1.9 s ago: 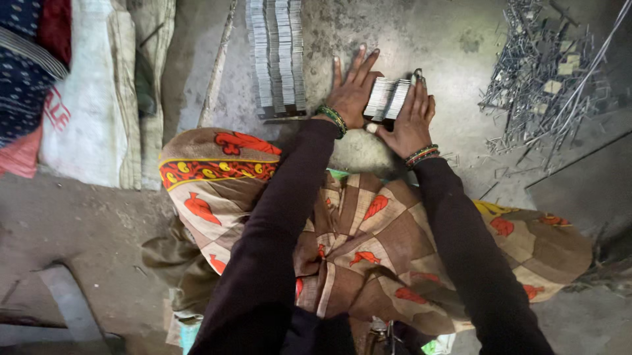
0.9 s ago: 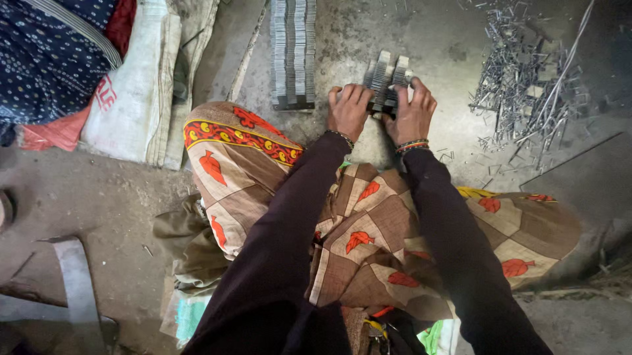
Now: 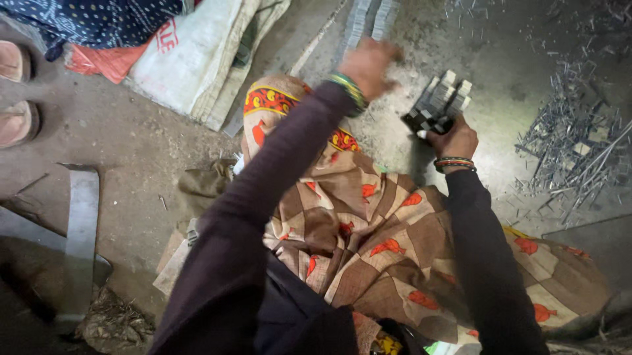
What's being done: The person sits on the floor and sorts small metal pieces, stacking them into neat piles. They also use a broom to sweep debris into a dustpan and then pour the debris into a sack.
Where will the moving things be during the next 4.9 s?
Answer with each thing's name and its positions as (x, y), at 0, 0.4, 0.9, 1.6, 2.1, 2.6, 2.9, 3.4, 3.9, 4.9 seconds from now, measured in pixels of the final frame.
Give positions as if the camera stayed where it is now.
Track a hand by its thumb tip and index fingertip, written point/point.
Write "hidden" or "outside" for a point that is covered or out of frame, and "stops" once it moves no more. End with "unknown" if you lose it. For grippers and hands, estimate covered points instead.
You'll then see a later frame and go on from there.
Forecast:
thin bunch of dark metal plates: (420, 123) (357, 86) hidden hidden hidden hidden hidden hidden hidden hidden
left hand: (394, 87)/(397, 56) (345, 15)/(339, 6) (356, 86)/(354, 62) (351, 98)/(343, 72) (352, 99)/(346, 77) (355, 102)/(348, 79) (365, 98)/(364, 71) (422, 137)/(429, 78) (424, 134)/(433, 70) (420, 124)/(429, 88)
right hand: (429, 130)/(445, 120) (361, 95)/(381, 80) (358, 102)/(359, 83) (348, 113)/(353, 89) (343, 118)/(352, 91) (344, 118)/(345, 94) (426, 134)/(441, 98) (458, 92)/(488, 67) (455, 92)/(484, 85) (427, 131)/(469, 97)

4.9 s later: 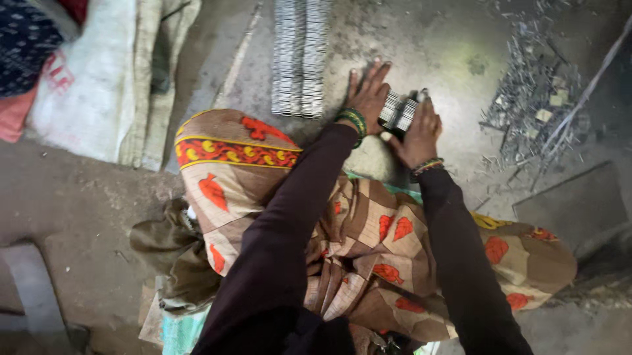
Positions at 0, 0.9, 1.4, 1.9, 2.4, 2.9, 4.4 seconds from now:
small stack of E-shaped metal plates: (398, 111) (376, 134) (387, 138) (399, 142) (412, 146) (433, 152) (432, 124)
long flat metal strip: (36, 301) (36, 301) (100, 354) outside outside (298, 120) outside
left hand: (380, 128)/(384, 89) (175, 267)/(144, 277) (90, 258)/(66, 285) (125, 271)/(104, 282) outside (288, 224)/(285, 213) (350, 100)/(352, 79)
right hand: (388, 135)/(426, 96) (372, 150)/(390, 120) unknown

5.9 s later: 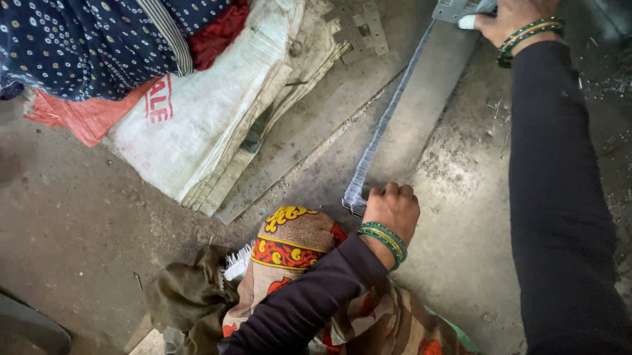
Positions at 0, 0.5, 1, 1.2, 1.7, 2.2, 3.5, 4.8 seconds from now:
small stack of E-shaped metal plates: (459, 10) (484, 13) (493, 47) outside stops
long flat metal strip: (423, 99) (427, 107) (442, 122) (461, 128) (604, 268) stops
left hand: (407, 212)/(403, 206) (406, 212)/(407, 206) (407, 200)/(407, 191) (412, 229)/(416, 201) outside outside outside outside
right hand: (472, 25)/(497, 3) (487, 34)/(525, 19) (498, 68)/(537, 48) (528, 187)/(580, 168) (598, 318)/outside (588, 310)/(590, 309) outside outside

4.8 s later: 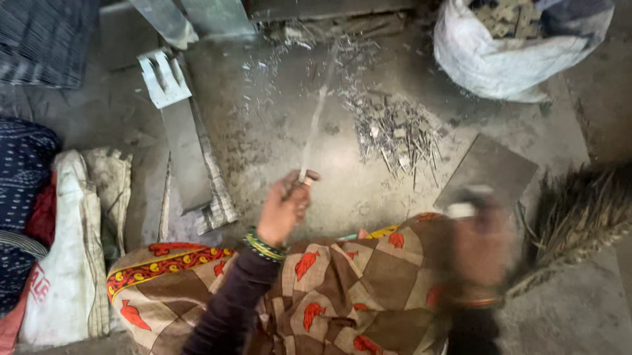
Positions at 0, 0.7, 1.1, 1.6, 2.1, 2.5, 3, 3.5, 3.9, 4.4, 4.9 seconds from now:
long looped metal wire: (316, 116) (271, 97) stops
palm-leaf hand broom: (578, 227) (605, 236) (602, 210) (609, 218) outside (479, 161) (433, 94) (368, 104) (331, 64) (368, 110) (270, 163)
square metal sheet dustpan: (489, 176) (489, 176) (511, 197) (498, 201) (368, 142) (225, 172) (171, 178) (165, 176) (169, 173) (162, 192) (161, 201)
left hand: (308, 189)/(317, 181) (345, 125)/(337, 104) (465, 215)/(453, 202) (471, 208)/(445, 198) (338, 173)/(332, 161) (204, 197)/(189, 195) (167, 210)/(164, 199) (160, 213)/(163, 202) (167, 211)/(171, 202) (166, 221)/(169, 210) (167, 226)/(172, 215)
right hand: (459, 215)/(475, 200) (543, 272)/(563, 281) (541, 229)/(548, 234) (527, 247)/(536, 244) (590, 328)/outside (490, 234)/(504, 213) (494, 163)/(495, 133) (447, 143)/(441, 116) (376, 98)/(366, 73) (446, 152)/(442, 124) (298, 208)/(297, 210)

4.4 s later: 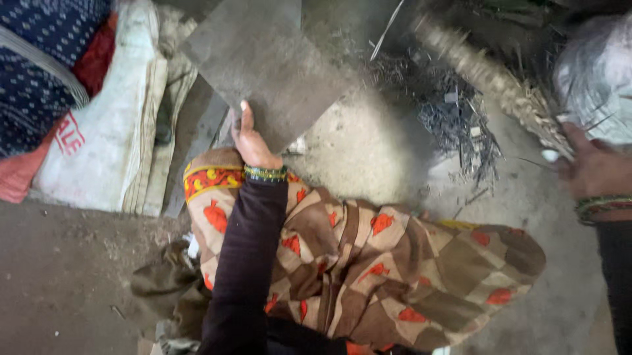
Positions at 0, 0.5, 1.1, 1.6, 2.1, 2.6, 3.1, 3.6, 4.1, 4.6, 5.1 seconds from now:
palm-leaf hand broom: (484, 79) (352, 90) (485, 143) (453, 165) (481, 200) (566, 228) (469, 166) (478, 149) (514, 192) (484, 210) (521, 192)
square metal sheet dustpan: (267, 69) (261, 77) (269, 106) (270, 83) (288, 81) (355, 88) (414, 94) (400, 105) (462, 85) (622, 71) (454, 51)
pile of metal scraps: (456, 128) (456, 128) (456, 128) (456, 128) (456, 128) (456, 128) (443, 109) (389, 89) (447, 63) (594, 77) hidden
left hand: (244, 105)/(244, 93) (241, 111)/(243, 101) (242, 116)/(242, 111) (242, 117)/(244, 105) (261, 116)/(262, 113) (336, 89)/(319, 76) (398, 83)/(388, 62) (383, 106)/(378, 98) (439, 78)/(427, 70) (621, 52)/(603, 52) (414, 40)/(421, 31)
right hand: (550, 154)/(562, 126) (366, 150)/(359, 150) (538, 198)/(546, 187) (534, 219)/(536, 204) (562, 268)/(565, 249) (575, 327)/(590, 319) (473, 264)/(491, 242) (513, 239)/(519, 225) (491, 270)/(483, 268) (496, 271)/(479, 274) (562, 296)/(569, 280)

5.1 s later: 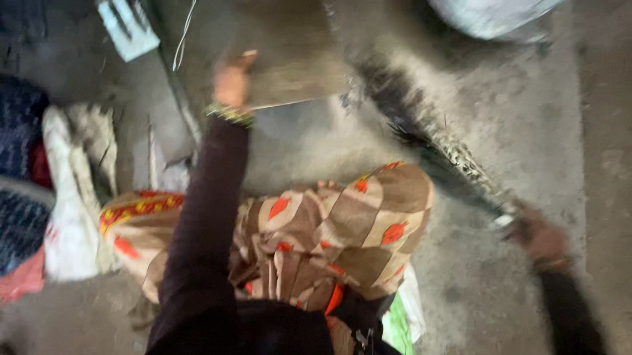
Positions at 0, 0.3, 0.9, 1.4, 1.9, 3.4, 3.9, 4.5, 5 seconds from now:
palm-leaf hand broom: (434, 138) (387, 145) (343, 29) (419, 81) (360, 109) (348, 107) (380, 100) (571, 136) (524, 122)
square metal sheet dustpan: (288, 54) (190, 128) (240, 161) (243, 114) (294, 101) (286, 108) (322, 88) (460, 92) (495, 187)
left hand: (246, 64)/(253, 54) (177, 147)/(169, 146) (223, 179)/(215, 173) (230, 122)/(212, 121) (285, 112)/(276, 112) (274, 123)/(261, 123) (319, 90)/(312, 91) (448, 107)/(443, 102) (475, 143)/(483, 126)
right hand: (515, 224)/(517, 205) (491, 156)/(472, 138) (424, 41)/(418, 35) (483, 147)/(494, 117) (418, 163)/(419, 145) (413, 163)/(407, 145) (469, 170)/(467, 142) (501, 229)/(532, 219) (436, 233)/(446, 215)

